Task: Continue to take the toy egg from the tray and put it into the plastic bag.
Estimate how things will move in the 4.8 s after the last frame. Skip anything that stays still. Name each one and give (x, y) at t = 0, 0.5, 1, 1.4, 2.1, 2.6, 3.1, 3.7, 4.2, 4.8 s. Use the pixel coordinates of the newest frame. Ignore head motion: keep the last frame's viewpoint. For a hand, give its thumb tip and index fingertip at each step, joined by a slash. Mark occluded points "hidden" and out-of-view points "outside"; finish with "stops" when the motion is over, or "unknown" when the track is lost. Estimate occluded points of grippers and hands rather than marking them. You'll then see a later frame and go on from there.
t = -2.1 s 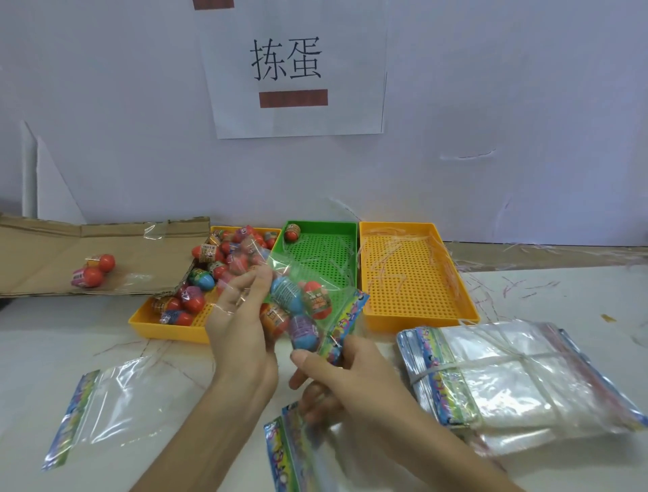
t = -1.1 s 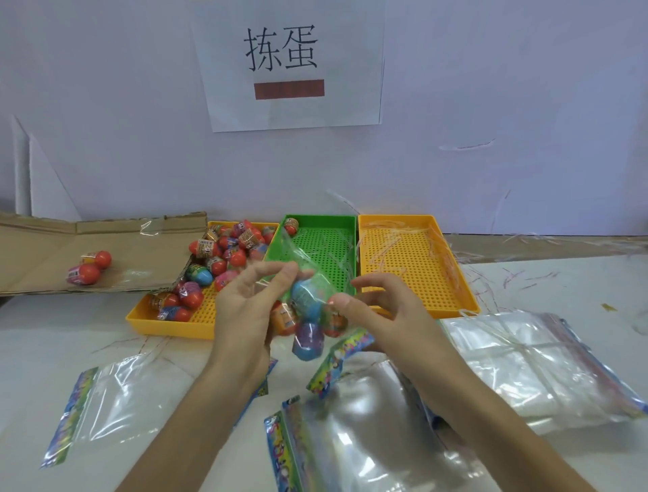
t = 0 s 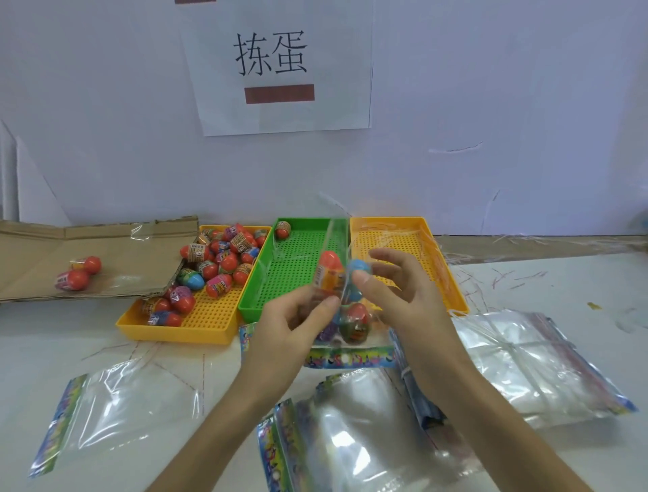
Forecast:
clear plastic bag filled with toy eggs: (339, 302) (337, 324) (339, 300) (341, 292) (285, 303) (286, 301) (333, 338) (353, 303) (329, 295) (337, 343)
left hand: (335, 297)/(353, 295) (310, 276)/(332, 280) (332, 284)/(335, 272) (333, 299)/(324, 273) (296, 274)/(303, 277) (296, 275)/(297, 267) (363, 321)/(355, 303) (311, 267)/(309, 251) (288, 263)/(282, 258) (319, 279)/(320, 272)
right hand: (355, 276)/(362, 256) (354, 282)/(348, 279) (379, 273)/(378, 269) (362, 276)/(360, 263) (336, 323)/(334, 296) (317, 345)/(326, 363) (358, 284)/(356, 289) (382, 262)/(382, 271) (369, 267)/(374, 276) (341, 295)/(336, 291)

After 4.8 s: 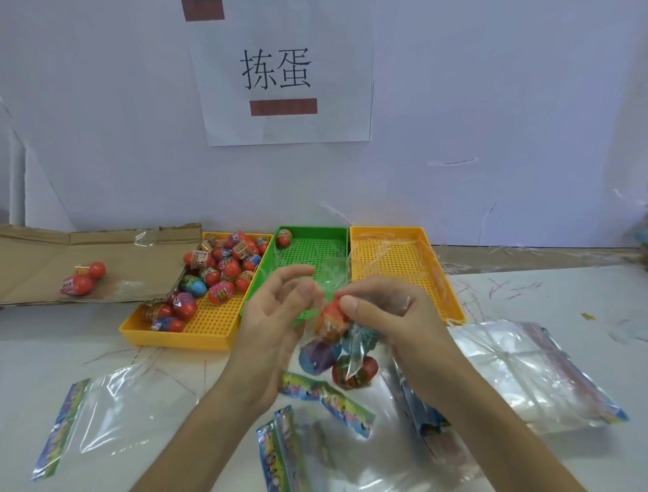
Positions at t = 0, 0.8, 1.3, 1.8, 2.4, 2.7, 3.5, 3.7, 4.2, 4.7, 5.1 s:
clear plastic bag filled with toy eggs: (337, 350) (390, 305) (351, 347) (350, 330) (356, 338) (352, 337) (354, 345) (355, 347) (349, 345) (349, 354) (355, 350)
left hand: (322, 288)/(321, 280) (353, 315)/(350, 349) (330, 306)/(339, 293) (322, 272)/(335, 260) (328, 297)/(350, 283) (320, 292)/(344, 282) (348, 315)/(337, 312) (348, 322)/(332, 325) (339, 315)/(330, 325) (333, 345)/(329, 337) (324, 321)/(329, 317)
right hand: (342, 303)/(337, 299) (410, 262)/(389, 259) (349, 291)/(345, 280) (366, 284)/(362, 287) (364, 283)/(360, 285) (356, 287)/(343, 283) (353, 304)/(346, 294) (362, 307)/(350, 302) (366, 307)/(336, 283) (373, 323)/(376, 330) (383, 311)/(383, 318)

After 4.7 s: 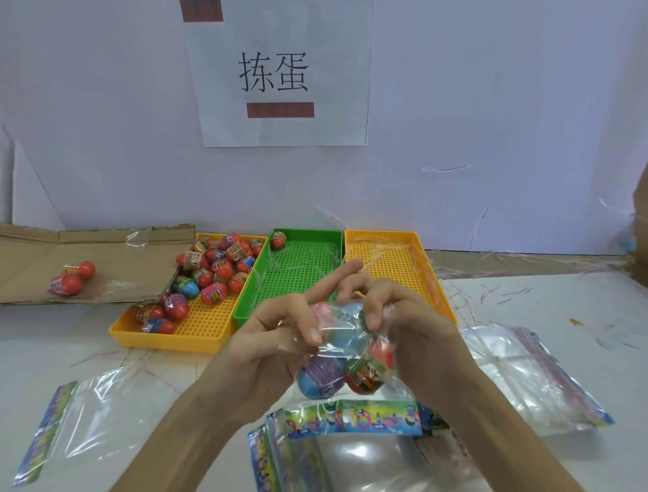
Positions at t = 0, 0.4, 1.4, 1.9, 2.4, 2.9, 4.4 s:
clear plastic bag filled with toy eggs: (344, 357) (350, 354) (350, 335) (345, 319) (320, 324) (322, 310) (336, 316)
left hand: (328, 349)/(324, 341) (319, 324)/(325, 321) (309, 319)/(325, 323) (329, 313)/(336, 284) (303, 306)/(305, 275) (308, 301)/(315, 282) (322, 311)/(326, 298)
right hand: (368, 327)/(371, 333) (378, 315)/(378, 321) (350, 283)/(354, 288) (384, 290)/(369, 263) (316, 344)/(301, 289) (322, 324)/(318, 291) (330, 317)/(340, 325)

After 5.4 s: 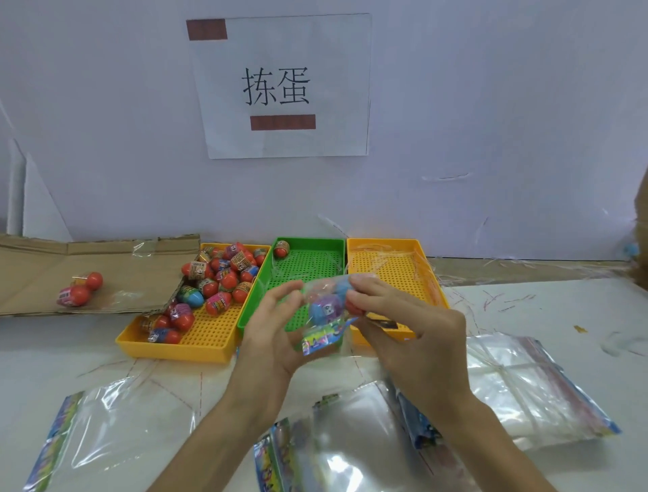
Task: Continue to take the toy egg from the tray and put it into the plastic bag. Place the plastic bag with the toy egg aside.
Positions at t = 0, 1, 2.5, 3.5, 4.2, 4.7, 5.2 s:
clear plastic bag filled with toy eggs: (330, 307) (346, 299) (370, 316) (376, 296) (622, 233) stops
empty clear plastic bag with colorful header: (352, 441) (352, 441) (352, 441) (352, 441) (352, 441) (375, 417) (356, 391)
left hand: (311, 294)/(320, 283) (331, 324)/(329, 298) (327, 326)/(335, 324) (310, 316)/(328, 320) (357, 355)/(372, 366) (367, 397)/(358, 374) (338, 335)/(322, 330)
right hand: (356, 317)/(353, 291) (367, 294)/(363, 297) (385, 278)/(379, 296) (396, 275)/(393, 279) (515, 230)/(494, 228) (357, 313)/(348, 319) (341, 332)/(344, 329)

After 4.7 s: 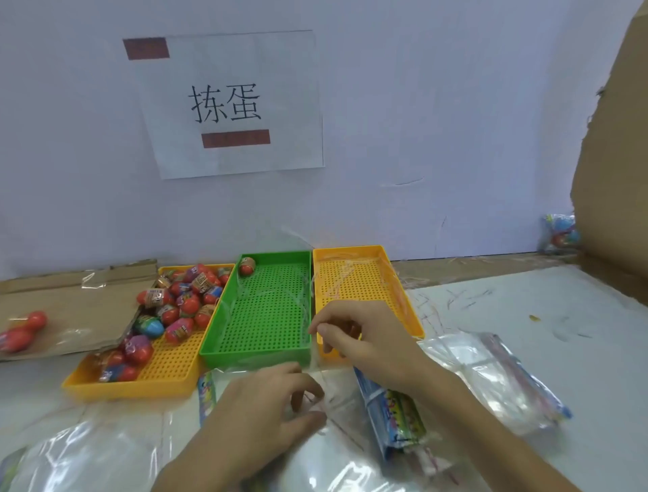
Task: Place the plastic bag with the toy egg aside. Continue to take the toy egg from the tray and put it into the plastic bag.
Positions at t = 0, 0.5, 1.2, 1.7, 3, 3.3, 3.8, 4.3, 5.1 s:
empty clear plastic bag with colorful header: (329, 441) (306, 417) (332, 328) (348, 304) (304, 399) (321, 336) (276, 368) (286, 369) (305, 375)
empty clear plastic bag with colorful header: hidden hidden (284, 449) (253, 457) (230, 460) stops
left hand: (335, 414)/(327, 389) (302, 353)/(285, 350) (308, 358)/(297, 383) (354, 430)/(340, 374) (298, 399)/(301, 402) (293, 395)/(293, 384) (275, 341)/(280, 345) (282, 332)/(279, 354) (297, 349)/(299, 330)
right hand: (321, 327)/(311, 335) (303, 350)/(308, 346) (358, 278)/(345, 286) (370, 271)/(369, 268) (325, 324)/(321, 338) (357, 279)/(345, 284) (312, 326)/(308, 313) (320, 313)/(322, 320) (306, 336)/(319, 336)

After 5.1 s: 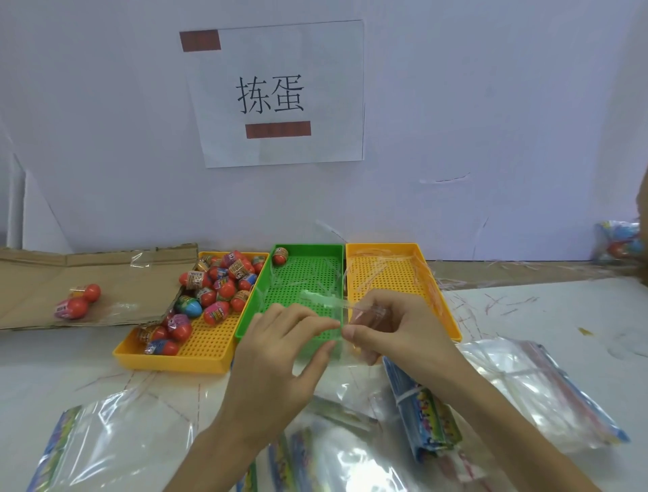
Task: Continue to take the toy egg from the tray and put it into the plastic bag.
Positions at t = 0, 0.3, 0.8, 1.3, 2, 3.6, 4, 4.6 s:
empty clear plastic bag with colorful header: (342, 365) (351, 360) (361, 362) (304, 355) (282, 349) hidden hidden (366, 387)
red toy egg with green wrapper: hidden hidden hidden hidden hidden (214, 447) (214, 447) (320, 281)
handful of colorful toy eggs: (225, 275) (225, 275) (225, 275) (225, 275) (220, 281) (322, 306) stops
red toy egg with printed wrapper: hidden hidden hidden hidden (178, 261) (95, 281) stops
left hand: (332, 339)/(335, 321) (336, 342)/(336, 328) (356, 356)/(358, 355) (276, 331)/(281, 351) (262, 340)/(265, 362) unknown
right hand: (341, 327)/(355, 329) (352, 324)/(356, 327) (361, 322)/(367, 319) (321, 285)/(323, 267) (204, 294)/(204, 262) unknown

